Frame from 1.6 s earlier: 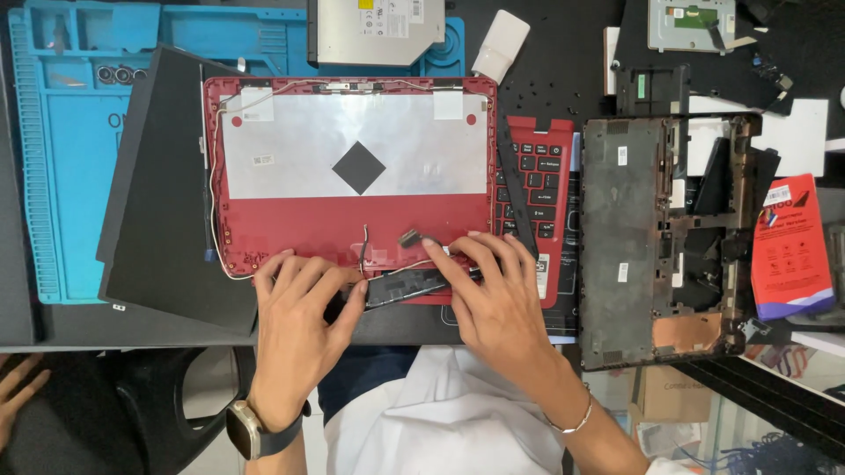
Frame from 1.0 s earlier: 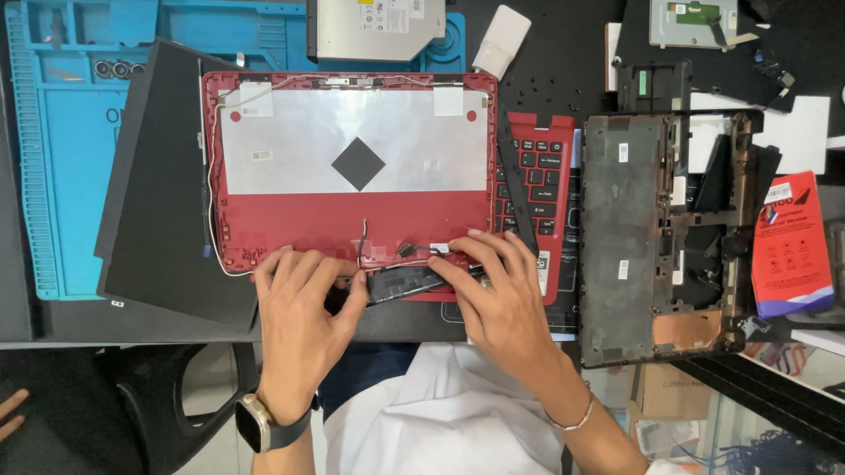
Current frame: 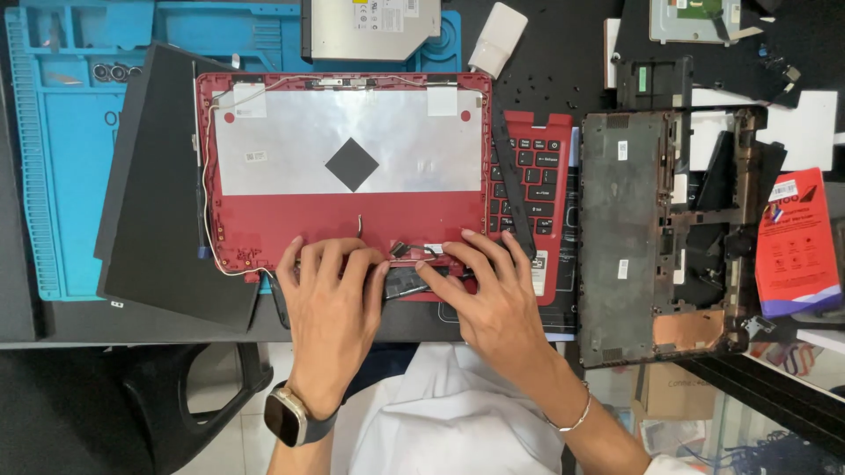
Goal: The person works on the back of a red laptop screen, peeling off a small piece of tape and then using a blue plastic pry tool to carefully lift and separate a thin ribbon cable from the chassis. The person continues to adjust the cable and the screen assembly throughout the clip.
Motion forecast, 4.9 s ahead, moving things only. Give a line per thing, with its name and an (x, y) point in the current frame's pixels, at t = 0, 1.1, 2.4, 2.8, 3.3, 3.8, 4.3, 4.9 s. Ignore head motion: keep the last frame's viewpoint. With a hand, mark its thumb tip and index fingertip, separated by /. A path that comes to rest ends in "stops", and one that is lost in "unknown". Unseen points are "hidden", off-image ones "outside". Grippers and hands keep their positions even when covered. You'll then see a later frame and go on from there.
thin white antenna wire: (257, 272) (256, 271) (241, 277) (236, 277) stops
left hand: (380, 266)/(376, 258) (358, 285)/(381, 250) (334, 295)/(340, 266) (310, 284)/(306, 266) (347, 276)/(335, 270) (348, 278)/(333, 276) (349, 273)/(332, 277) (346, 271)/(335, 268)
right hand: (463, 286)/(421, 264) (457, 294)/(422, 265) (399, 304)/(381, 266) (398, 302)/(378, 265) (398, 304)/(378, 267) (395, 301)/(383, 267) (394, 307)/(373, 266) (393, 307)/(371, 269)

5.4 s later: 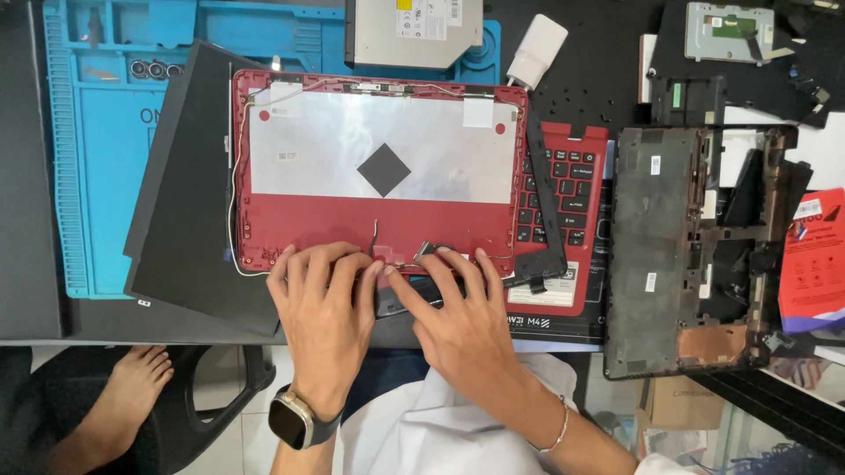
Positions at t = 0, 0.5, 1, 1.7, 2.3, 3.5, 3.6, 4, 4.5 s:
thin white antenna wire: (265, 273) (252, 273) (227, 257) (259, 269) (249, 271) (220, 265) (211, 261) (233, 275) (239, 272)
left hand: (375, 266)/(367, 261) (349, 280)/(332, 263) (328, 264)/(311, 251) (358, 283)/(356, 271) (355, 278)/(349, 267) (315, 277)/(306, 263) (305, 271)/(298, 262) (345, 288)/(346, 262) (356, 280)/(346, 273)

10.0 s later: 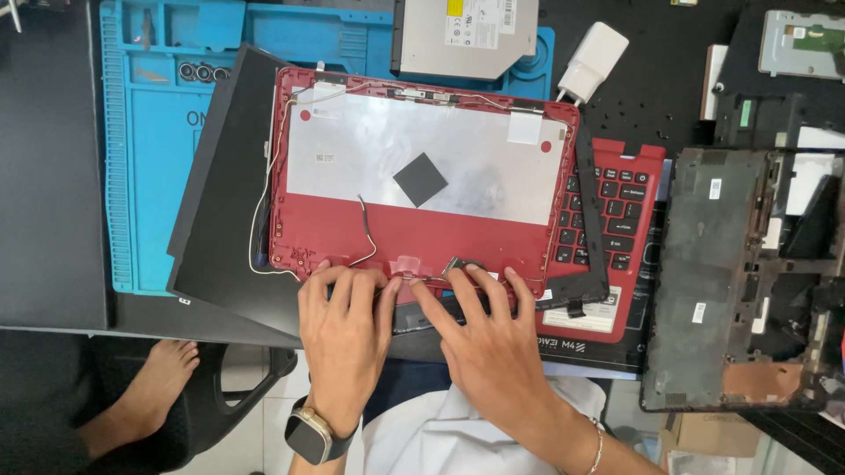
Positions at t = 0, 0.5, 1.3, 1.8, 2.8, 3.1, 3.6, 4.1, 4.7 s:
left hand: (395, 283)/(380, 281) (397, 279)/(386, 270) (397, 275)/(385, 270) (394, 277)/(384, 272) (389, 276)/(381, 272) (381, 295)/(385, 272) (377, 298)/(381, 279) (384, 284)/(374, 279) (373, 289)/(366, 274)
right hand: (448, 335)/(420, 285) (450, 337)/(416, 289) (453, 336)/(422, 292) (453, 336)/(435, 297) (442, 335)/(410, 285) stops

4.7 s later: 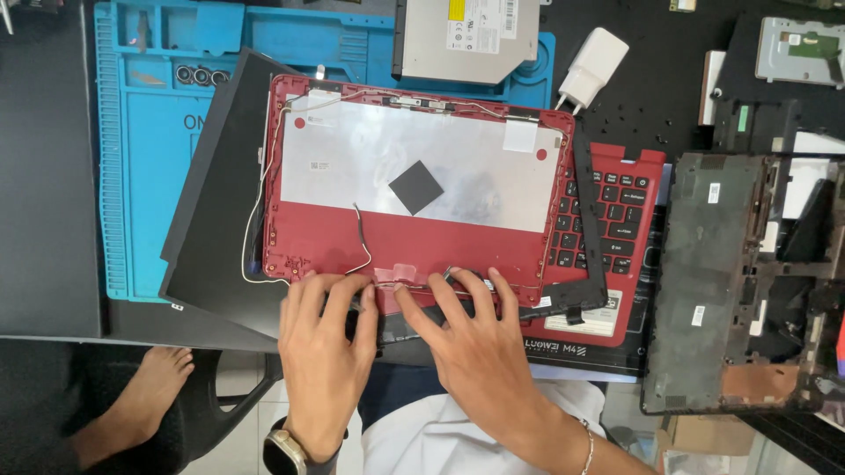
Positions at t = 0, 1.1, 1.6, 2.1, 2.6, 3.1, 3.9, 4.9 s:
red laptop screen back cover: (413, 191) (423, 204) (403, 209) (394, 202) (401, 205) (411, 207) (413, 200) (413, 199)
thin white antenna wire: (281, 280) (303, 268) (271, 285) (287, 285) (296, 287) (312, 286) (306, 278) (304, 273)
thin display cable with ribbon connector: (449, 273) (416, 290) (444, 295) (441, 290) (447, 292) (459, 310) (417, 291) (412, 285)
left hand: (371, 296)/(364, 280) (318, 276)/(310, 269) (342, 308)/(336, 285) (376, 330)/(374, 296) (365, 324)/(356, 288) (362, 310)/(363, 289) (360, 314)/(371, 290) (356, 305)/(363, 283)
right hand: (441, 336)/(405, 291) (433, 332)/(402, 289) (509, 323)/(493, 298) (456, 344)/(448, 312) (463, 326)/(462, 302) (480, 301)/(489, 296) (429, 326)/(405, 296) (427, 323)/(398, 292)

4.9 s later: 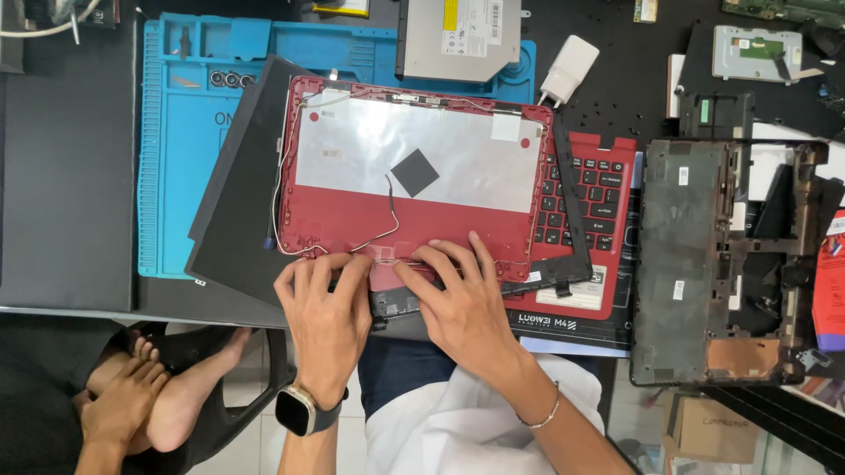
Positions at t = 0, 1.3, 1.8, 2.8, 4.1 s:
left hand: (361, 278)/(368, 256) (360, 295)/(365, 260) (358, 284)/(359, 268) (359, 281)/(360, 270) (363, 259)/(361, 245)

